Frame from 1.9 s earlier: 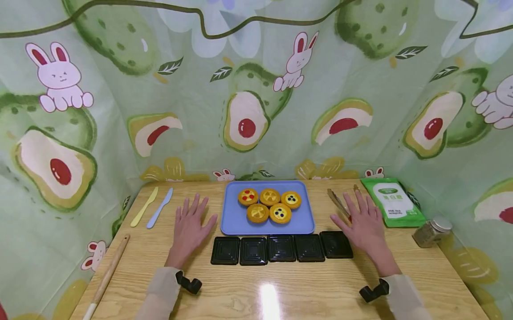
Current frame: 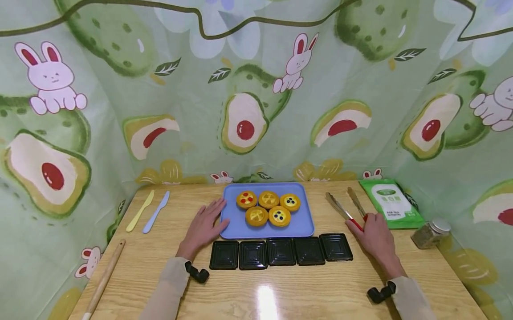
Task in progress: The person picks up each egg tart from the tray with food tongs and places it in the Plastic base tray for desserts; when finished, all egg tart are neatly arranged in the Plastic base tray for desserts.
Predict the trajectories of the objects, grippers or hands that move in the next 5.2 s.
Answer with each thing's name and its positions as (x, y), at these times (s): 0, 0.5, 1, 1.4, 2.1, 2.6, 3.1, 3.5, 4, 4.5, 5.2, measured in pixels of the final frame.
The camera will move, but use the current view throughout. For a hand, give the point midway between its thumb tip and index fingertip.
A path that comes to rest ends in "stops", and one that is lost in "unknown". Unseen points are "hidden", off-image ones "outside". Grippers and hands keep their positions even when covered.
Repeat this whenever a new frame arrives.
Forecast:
metal food tongs with red handles: (353, 212) (354, 208) (332, 215) (320, 215) (310, 213) (309, 213) (310, 213) (311, 213) (307, 210) (291, 217) (261, 238)
egg tart with blueberries: (290, 203) (290, 203) (290, 203) (290, 203) (290, 203) (291, 202) (291, 203) (292, 201) (287, 197) (269, 206) (237, 229)
right hand: (355, 221) (357, 218) (340, 221) (327, 222) (314, 218) (314, 220) (315, 220) (316, 218) (313, 215) (298, 224) (271, 241)

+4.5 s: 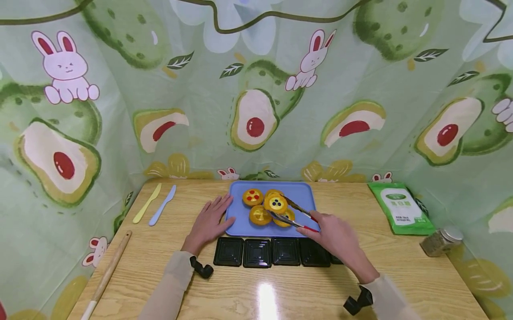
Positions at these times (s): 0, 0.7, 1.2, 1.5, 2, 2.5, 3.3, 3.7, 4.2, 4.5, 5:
metal food tongs with red handles: (298, 218) (267, 237) (254, 253) (254, 255) (254, 254) (253, 252) (259, 242) (273, 231) (293, 223) (300, 225) (302, 226)
egg tart with blueberries: (276, 204) (243, 226) (226, 245) stops
right hand: (304, 225) (276, 240) (260, 254) (260, 256) (261, 255) (262, 254) (267, 244) (280, 235) (299, 231) (307, 230) (307, 230)

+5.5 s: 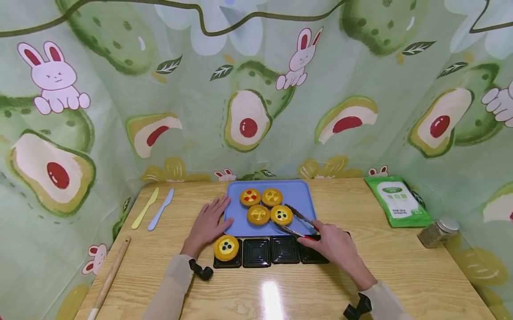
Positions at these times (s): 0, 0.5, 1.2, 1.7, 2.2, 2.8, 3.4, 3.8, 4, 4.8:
metal food tongs with red handles: (301, 225) (301, 226) (301, 225) (307, 223) (305, 225) (297, 237) (282, 256) (280, 258) (279, 258) (290, 232)
egg tart with blueberries: (281, 215) (281, 215) (282, 214) (286, 209) (283, 210) (273, 224) (258, 246) stops
right hand: (305, 229) (305, 233) (306, 232) (310, 227) (310, 232) (303, 245) (290, 259) (289, 264) (288, 263) (296, 235)

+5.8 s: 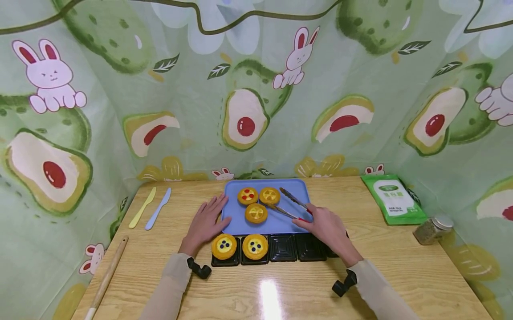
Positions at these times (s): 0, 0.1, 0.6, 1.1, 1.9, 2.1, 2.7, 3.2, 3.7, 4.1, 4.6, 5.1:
metal food tongs with red handles: (291, 208) (289, 208) (285, 207) (286, 207) (289, 208) (292, 209) (302, 230) (308, 255) (306, 257) (305, 254) (302, 240) (288, 225)
egg tart with yellow fruit pieces: (269, 196) (269, 196) (269, 197) (270, 196) (272, 197) (274, 197) (280, 217) (283, 242) stops
right hand: (302, 219) (300, 217) (292, 213) (293, 214) (296, 214) (299, 218) (309, 237) (314, 259) (312, 260) (315, 262) (308, 241) (300, 237)

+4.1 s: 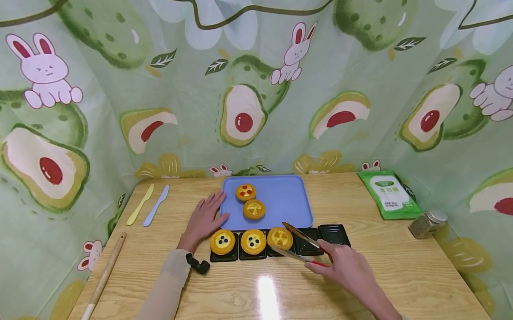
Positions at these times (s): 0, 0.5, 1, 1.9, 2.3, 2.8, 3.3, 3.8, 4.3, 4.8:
metal food tongs with red handles: (302, 248) (299, 234) (286, 221) (276, 215) (276, 215) (279, 215) (288, 215) (308, 224) (332, 247) (335, 252)
egg tart with yellow fruit pieces: (254, 210) (254, 210) (254, 210) (254, 208) (254, 209) (257, 207) (266, 205) (285, 210) (307, 231) (311, 236)
right hand: (312, 256) (305, 236) (297, 231) (285, 224) (285, 222) (287, 222) (297, 225) (313, 230) (340, 258) (344, 264)

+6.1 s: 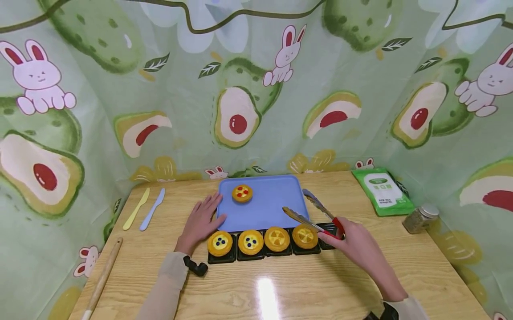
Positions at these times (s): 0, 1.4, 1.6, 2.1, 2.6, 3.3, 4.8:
metal food tongs with red handles: (317, 218) (261, 201) (261, 201) (261, 202) (263, 200) (281, 202) (340, 235)
egg tart with red fruit pieces: (242, 194) (242, 193) (242, 193) (242, 193) (244, 191) (260, 190) (319, 215)
right hand: (326, 232) (270, 207) (268, 207) (269, 208) (271, 207) (291, 212) (347, 248)

